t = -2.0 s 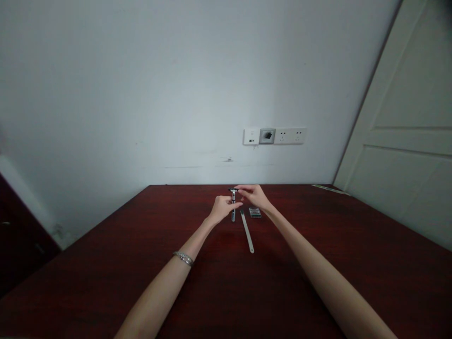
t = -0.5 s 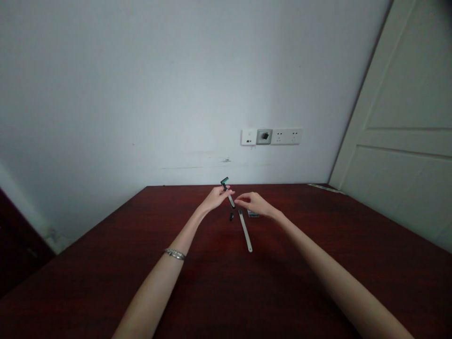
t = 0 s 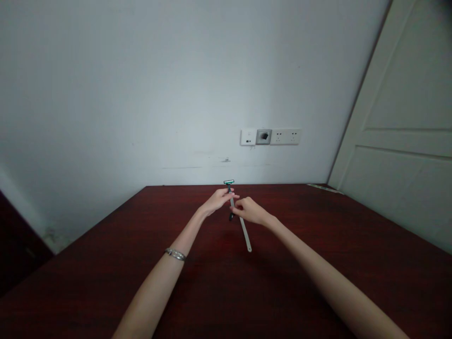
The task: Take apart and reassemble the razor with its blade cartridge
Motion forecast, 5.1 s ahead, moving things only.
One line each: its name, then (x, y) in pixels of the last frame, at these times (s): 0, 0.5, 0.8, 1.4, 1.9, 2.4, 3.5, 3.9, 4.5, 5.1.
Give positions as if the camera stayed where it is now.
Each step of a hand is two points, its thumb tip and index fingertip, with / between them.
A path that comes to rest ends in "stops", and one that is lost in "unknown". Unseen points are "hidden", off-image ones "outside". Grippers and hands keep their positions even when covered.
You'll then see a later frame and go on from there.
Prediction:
black and silver razor: (232, 198) (234, 197) (232, 199) (225, 213) (225, 223) stops
spare razor blade cartridge: (230, 218) (230, 218) (230, 218) (230, 218) (230, 218) (230, 218) (230, 218) (230, 218) (231, 215) (235, 202)
left hand: (235, 194)/(236, 191) (234, 191)/(234, 195) (235, 192)/(233, 196) (229, 208)/(224, 213) (229, 219)/(223, 222) (232, 219)/(225, 221) (223, 208)/(218, 215) (220, 205)/(215, 212) (220, 205)/(216, 212) (226, 204)/(225, 206)
right hand: (231, 208)/(238, 217) (233, 206)/(239, 216) (231, 208)/(236, 216) (242, 194)/(248, 212) (248, 191)/(252, 209) (248, 191)/(251, 209) (231, 222)/(229, 203) (233, 220)/(229, 201) (230, 221)/(230, 201) (235, 207)/(235, 187)

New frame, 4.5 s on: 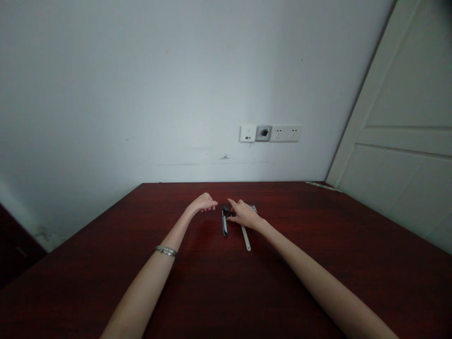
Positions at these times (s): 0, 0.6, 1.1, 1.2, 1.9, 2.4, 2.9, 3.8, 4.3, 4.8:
spare razor blade cartridge: (229, 214) (234, 201) (236, 190) (237, 190) (238, 191) (239, 194) (239, 196) (238, 192) (232, 184) (232, 184)
left hand: (218, 204)/(214, 210) (224, 203)/(224, 204) (231, 195)/(232, 188) (232, 194)/(234, 188) (234, 193)/(236, 192) (235, 196)/(237, 195) (238, 200)/(238, 199) (239, 193)/(238, 196) (233, 183)/(233, 184) (233, 184)/(233, 184)
right hand: (228, 219)/(228, 200) (233, 206)/(233, 185) (240, 190)/(240, 181) (241, 189)/(239, 182) (247, 189)/(244, 186) (244, 195)/(241, 192) (243, 192)/(241, 192) (241, 190)/(238, 187) (233, 191)/(236, 190) (234, 190)/(236, 190)

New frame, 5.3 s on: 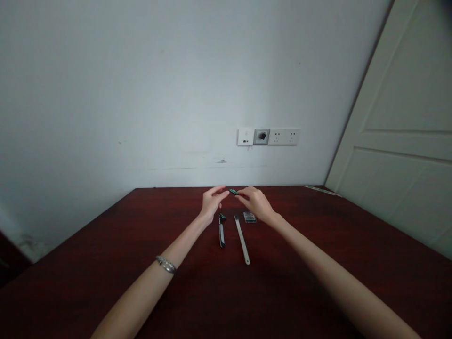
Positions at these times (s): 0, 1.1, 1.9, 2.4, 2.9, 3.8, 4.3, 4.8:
spare razor blade cartridge: (232, 191) (240, 202) (251, 215) (251, 216) stops
left hand: (230, 191)/(227, 187) (238, 205)/(238, 206) (220, 199)/(221, 200) (219, 198)/(220, 200) (220, 199)/(220, 201) stops
right hand: (238, 196)/(235, 196) (245, 205)/(243, 204) (256, 216)/(254, 216) (255, 216)/(254, 216) (254, 216)/(253, 216) stops

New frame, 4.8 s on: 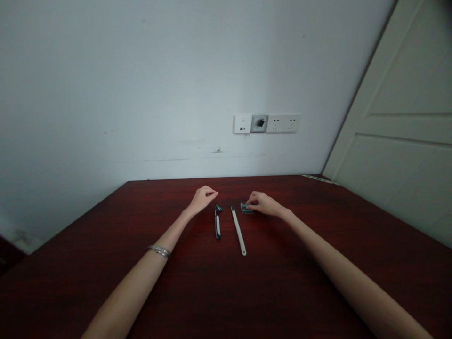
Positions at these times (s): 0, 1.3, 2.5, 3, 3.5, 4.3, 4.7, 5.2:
black and silver razor: (218, 223) (218, 223) (218, 223) (218, 223) (227, 212) (284, 191) (324, 206) (323, 207)
left hand: (217, 193)/(218, 195) (217, 193)/(218, 195) (218, 213)/(210, 222) (220, 219)/(214, 219) (228, 206)/(222, 212) (267, 194)/(260, 205) (245, 201)/(239, 211) (238, 201)/(232, 211)
right hand: (247, 207)/(246, 206) (249, 215)/(243, 199) (253, 217)/(246, 211) (248, 230)/(242, 228) (235, 219)/(243, 226) (284, 198)/(289, 207) (324, 211)/(332, 217) (323, 211)/(335, 219)

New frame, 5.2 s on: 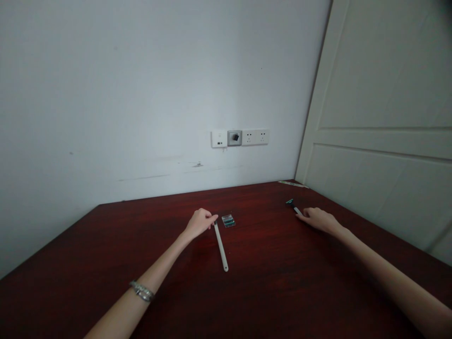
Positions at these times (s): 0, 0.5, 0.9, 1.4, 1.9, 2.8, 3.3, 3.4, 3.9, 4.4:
white toothbrush: (221, 246) (221, 246) (221, 248) (217, 246) (218, 236) (249, 192) (315, 194) (321, 199) (321, 206) (323, 208)
left hand: (218, 215)/(213, 227) (222, 231)/(212, 236) (221, 238)/(215, 239) (218, 239)/(215, 241) (219, 228)/(216, 232) (232, 198)/(229, 204) (230, 196)/(229, 206) (230, 196)/(229, 206) (227, 199)/(226, 209) (228, 199)/(227, 210)
right hand: (297, 215)/(307, 221) (287, 211)/(297, 218) (262, 226)/(274, 233) (252, 238)/(262, 245) (225, 245)/(233, 244) (245, 207)/(252, 216) (311, 204)/(314, 214) (320, 206)/(317, 210) (322, 213)/(319, 210) (320, 213)/(321, 216)

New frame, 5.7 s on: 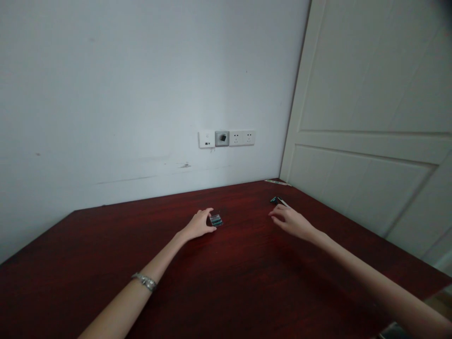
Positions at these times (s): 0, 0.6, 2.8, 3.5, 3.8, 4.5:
clear plastic cartridge case: (216, 220) (232, 221) (297, 207) stops
left hand: (216, 229)/(214, 210) (228, 229)/(230, 207) (191, 218)/(189, 212) (184, 224)/(181, 219) stops
right hand: (273, 217)/(269, 217) (250, 235)/(242, 212) (255, 191)/(252, 185) (196, 223)/(198, 215) (199, 222)/(198, 216) (218, 204)/(216, 197)

